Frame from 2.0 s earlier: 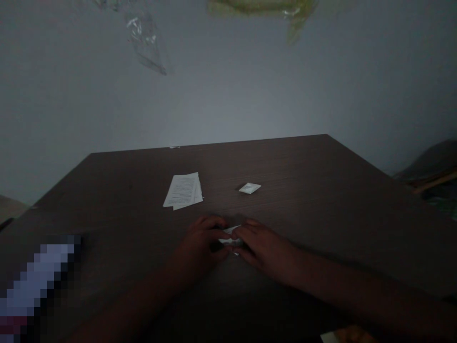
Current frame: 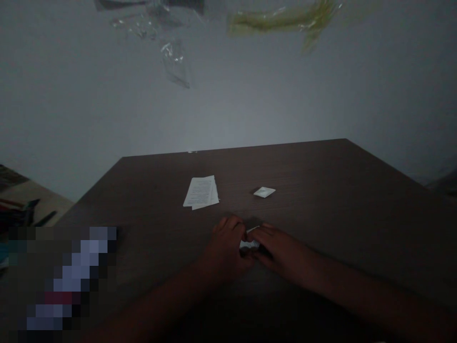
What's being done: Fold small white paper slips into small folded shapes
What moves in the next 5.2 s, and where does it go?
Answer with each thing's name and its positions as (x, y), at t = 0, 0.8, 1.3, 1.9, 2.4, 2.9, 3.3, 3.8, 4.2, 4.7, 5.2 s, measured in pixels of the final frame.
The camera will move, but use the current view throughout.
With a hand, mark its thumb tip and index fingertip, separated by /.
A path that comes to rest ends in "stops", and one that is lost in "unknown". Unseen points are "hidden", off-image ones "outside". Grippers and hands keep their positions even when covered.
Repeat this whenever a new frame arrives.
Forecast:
white paper slip: (249, 243) (244, 241) (247, 229) (247, 250) (247, 249) (248, 249) (249, 248) (245, 238) stops
left hand: (242, 253)/(246, 244) (220, 234)/(230, 233) (237, 245)/(244, 246) (235, 257)/(244, 250) (236, 262)/(248, 249) (234, 251)/(247, 252) (237, 247)/(249, 245) (235, 234)/(245, 235) (230, 235)/(242, 232) stops
right hand: (255, 254)/(243, 250) (255, 255)/(246, 251) (253, 253)/(245, 256) (254, 259)/(243, 251) (254, 264)/(248, 254) (251, 251)/(250, 256) (250, 241)/(252, 247) (252, 250)/(242, 248) (252, 254)/(240, 247) (248, 262)/(236, 245) (256, 244)/(250, 230)

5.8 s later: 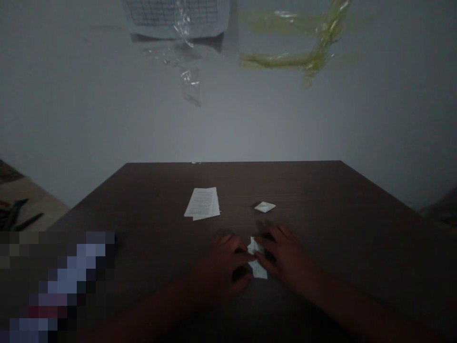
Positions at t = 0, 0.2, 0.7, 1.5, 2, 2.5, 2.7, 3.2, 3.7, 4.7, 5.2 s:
white paper slip: (257, 258) (257, 257) (257, 259) (252, 257) (254, 256) (262, 238) (260, 241) (247, 250) (247, 252) stops
left hand: (247, 275)/(257, 261) (246, 272)/(254, 261) (251, 266)/(249, 263) (244, 267)/(249, 259) (243, 266)/(251, 257) (242, 257)/(249, 256) (238, 253)/(248, 252) (241, 264)/(246, 251) (238, 263)/(245, 251) (237, 261)/(244, 251) (229, 264)/(243, 256)
right hand: (257, 252)/(251, 241) (258, 260)/(251, 242) (256, 263)/(250, 244) (254, 258)/(250, 240) (254, 249)/(249, 236) (269, 235)/(269, 239) (265, 248)/(259, 251) (256, 267)/(240, 249) (254, 267)/(244, 253) (253, 268)/(246, 256) (256, 265)/(248, 258)

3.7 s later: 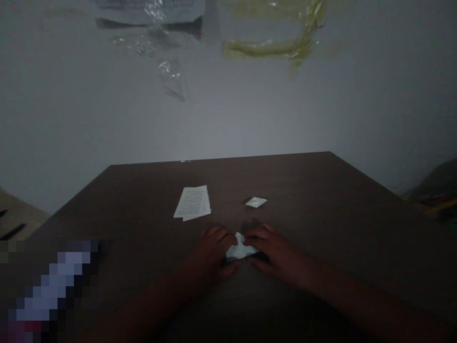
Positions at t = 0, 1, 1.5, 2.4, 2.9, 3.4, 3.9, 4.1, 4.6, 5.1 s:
white paper slip: (241, 249) (241, 249) (240, 251) (240, 243) (241, 241) (233, 241) (235, 244) stops
left hand: (232, 260)/(239, 248) (231, 258)/(238, 247) (223, 262)/(237, 253) (230, 252)/(237, 255) (230, 247)/(234, 250) (227, 239)/(233, 240) (223, 244)/(232, 242) (223, 248)/(237, 245) (221, 251)/(238, 248) (227, 253)/(236, 250)
right hand: (248, 262)/(238, 250) (247, 264)/(240, 253) (250, 261)/(242, 254) (247, 252)/(245, 255) (245, 242)/(244, 242) (241, 263)/(232, 243) (238, 286)/(227, 247) (238, 285)/(229, 249) (237, 291)/(228, 247) (237, 292)/(228, 247)

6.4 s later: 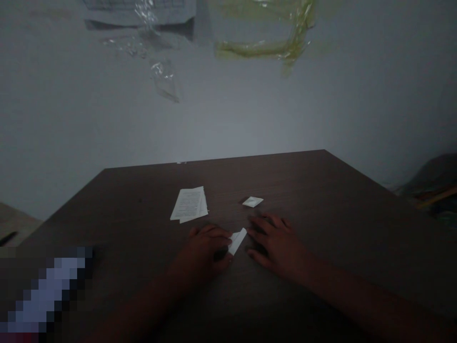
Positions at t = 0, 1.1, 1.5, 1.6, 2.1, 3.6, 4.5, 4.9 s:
left hand: (226, 255)/(232, 249) (231, 261)/(238, 255) (229, 261)/(237, 254) (229, 260)/(237, 254) (232, 263)/(237, 255) (228, 261)/(237, 245) (221, 255)/(241, 241) (221, 251)/(233, 241)
right hand: (248, 250)/(244, 231) (242, 250)/(239, 251) (240, 264)/(237, 250) (241, 263)/(238, 251) (248, 238)/(245, 238) (252, 226)/(252, 225) (248, 246)/(250, 247) (247, 246)/(247, 244)

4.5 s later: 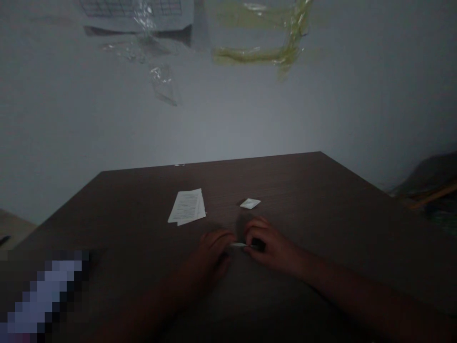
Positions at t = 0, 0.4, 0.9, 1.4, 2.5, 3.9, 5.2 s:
white paper slip: (239, 245) (240, 242) (238, 245) (239, 247) (236, 241) (234, 237) (237, 236)
left hand: (219, 257)/(238, 243) (219, 254)/(231, 243) (219, 247)/(228, 245) (221, 249)/(227, 248) (221, 243)/(227, 249) (217, 240)/(227, 242) (216, 247)/(237, 239)
right hand: (245, 248)/(248, 249) (245, 248)/(244, 246) (245, 246)/(243, 246) (239, 251)/(235, 249) (244, 244)/(243, 242) (243, 237)/(241, 244) (248, 244)/(241, 242)

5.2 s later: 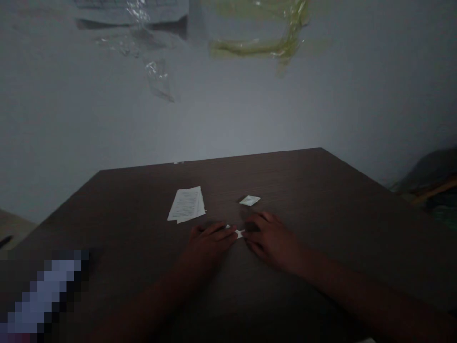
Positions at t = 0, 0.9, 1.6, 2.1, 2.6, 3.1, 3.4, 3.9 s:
left hand: (217, 245)/(237, 237) (214, 251)/(236, 230) (219, 249)/(222, 251) (217, 244)/(221, 249) (219, 243)/(225, 245) (217, 244)/(228, 244) (223, 262)/(236, 269) (226, 260)/(237, 257)
right hand: (248, 241)/(242, 240) (250, 249)/(239, 245) (244, 260)/(235, 249) stops

